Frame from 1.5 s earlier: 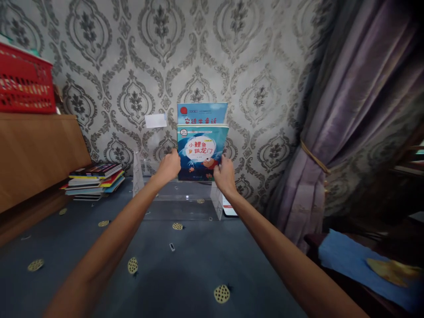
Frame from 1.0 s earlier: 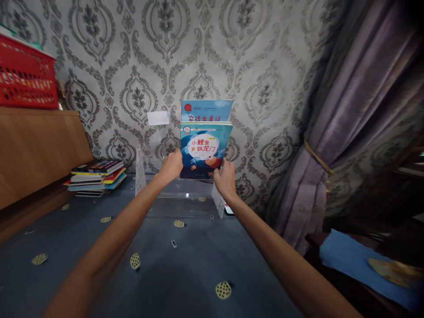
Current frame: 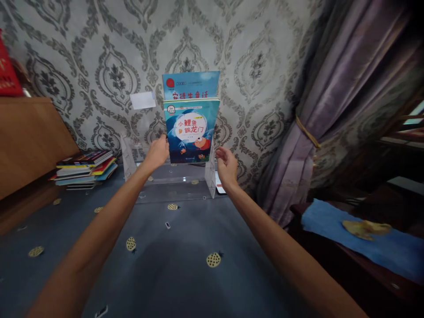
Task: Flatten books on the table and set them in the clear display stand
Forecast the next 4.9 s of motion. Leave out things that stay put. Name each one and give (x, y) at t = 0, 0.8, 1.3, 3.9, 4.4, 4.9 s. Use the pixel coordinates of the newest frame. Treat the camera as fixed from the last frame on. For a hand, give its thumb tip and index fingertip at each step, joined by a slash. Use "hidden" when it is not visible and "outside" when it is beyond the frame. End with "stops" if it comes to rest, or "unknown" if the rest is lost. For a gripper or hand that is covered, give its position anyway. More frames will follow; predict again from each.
left hand: (166, 143)/(169, 141) (165, 209)/(174, 206) (182, 224)/(184, 223) (175, 124)/(172, 116) (175, 124)/(171, 115) (155, 147)/(154, 138)
right hand: (218, 160)/(217, 147) (184, 213)/(177, 207) (188, 231)/(174, 225) unknown

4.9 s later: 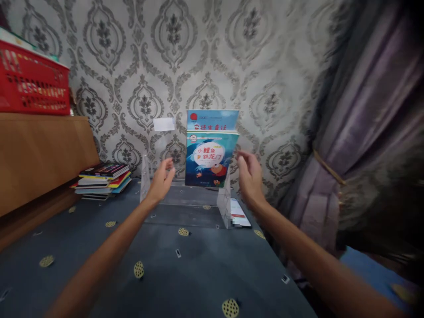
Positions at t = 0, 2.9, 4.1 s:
black and magenta book with purple fireworks cover: (105, 170) (99, 171) (92, 180)
left hand: (175, 169)/(174, 160) (104, 187)/(105, 177) (98, 193)/(98, 181)

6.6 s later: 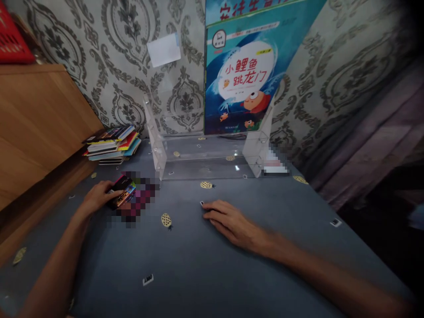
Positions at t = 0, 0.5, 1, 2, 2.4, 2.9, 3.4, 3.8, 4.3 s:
black and magenta book with purple fireworks cover: (131, 195) (152, 204) (205, 218) (230, 220) (234, 220) (234, 220) (229, 232) (224, 230) (225, 227)
left hand: (122, 189)/(116, 189) (140, 200)/(129, 201) (179, 214)/(175, 205) (211, 208)/(216, 201) (208, 207)/(213, 200) (208, 208)/(214, 200) (215, 204)/(229, 197) (214, 206)/(225, 202) (211, 205)/(216, 200)
right hand: (211, 221)/(202, 220) (213, 217)/(203, 216) (213, 235)/(206, 234) (239, 209)/(233, 195) (255, 202)/(249, 192) (256, 198)/(247, 191) (268, 256)/(263, 245) (242, 223)/(233, 218) (233, 196)/(226, 187)

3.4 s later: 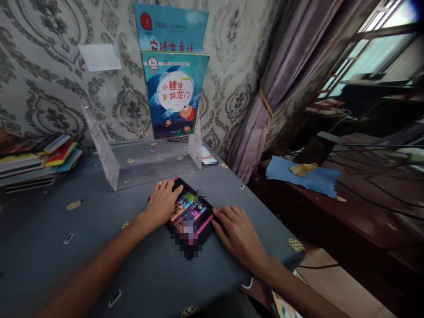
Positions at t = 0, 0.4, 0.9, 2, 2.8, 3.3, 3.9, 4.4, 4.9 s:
black and magenta book with purple fireworks cover: (186, 215) (183, 214) (184, 212) (183, 214) (174, 219) (175, 222) (178, 220) (177, 222) (175, 222)
left hand: (173, 197)/(182, 188) (172, 198)/(181, 193) (170, 198)/(174, 193) (169, 198)/(167, 188) (170, 200)/(172, 191) (203, 215)/(190, 206) (197, 206)/(192, 207) (198, 208)/(191, 207) (200, 211)/(190, 206)
right hand: (212, 219)/(209, 214) (193, 203)/(187, 202) (185, 186)/(180, 180) (185, 187)/(181, 182) (190, 181)/(194, 189) (199, 175)/(196, 185) (201, 173)/(197, 182) (206, 171)/(202, 182) (199, 180)/(202, 190)

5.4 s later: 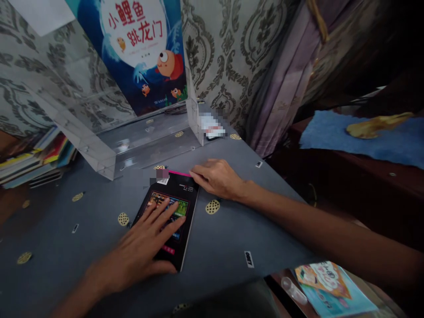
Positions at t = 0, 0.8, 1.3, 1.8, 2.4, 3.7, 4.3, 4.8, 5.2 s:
black and magenta book with purple fireworks cover: (165, 216) (170, 200) (170, 203) (167, 204) (168, 203) (176, 188) (167, 173) (176, 196) (180, 194)
left hand: (174, 266)/(185, 217) (202, 230)/(195, 217) (196, 228)/(194, 225) (189, 227)/(188, 225) (148, 181)/(146, 168) (158, 190)/(162, 165) (136, 188)/(139, 155) (143, 202)/(163, 195) (147, 204)/(166, 194)
right hand: (189, 173)/(196, 179) (185, 178)/(178, 170) (181, 195)/(185, 206) (200, 237)/(194, 236) (198, 237)/(194, 237) (206, 241)/(199, 241) (198, 210)/(188, 210) (194, 171)/(182, 170) (194, 169)/(184, 171)

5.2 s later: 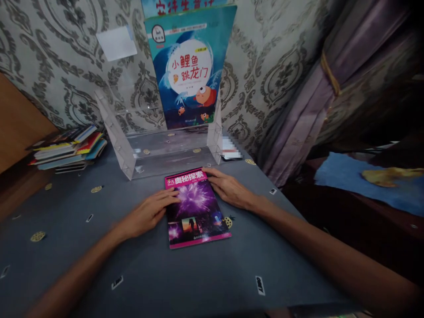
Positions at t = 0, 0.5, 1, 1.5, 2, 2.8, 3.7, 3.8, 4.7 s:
left hand: (162, 208)/(183, 201) (168, 187)/(174, 184) (168, 188)/(173, 183) (170, 186)/(179, 182) (193, 193)/(197, 187) (202, 188)/(205, 183) (215, 243)/(229, 235) (214, 242)/(228, 235) (183, 199)/(184, 187)
right hand: (211, 184)/(200, 184) (199, 183)/(190, 177) (204, 177)/(196, 172) (205, 177)/(195, 172) (208, 175)/(198, 170) (205, 177)/(198, 172) (203, 180)/(198, 176) (204, 182)/(198, 177) (223, 237)/(212, 200)

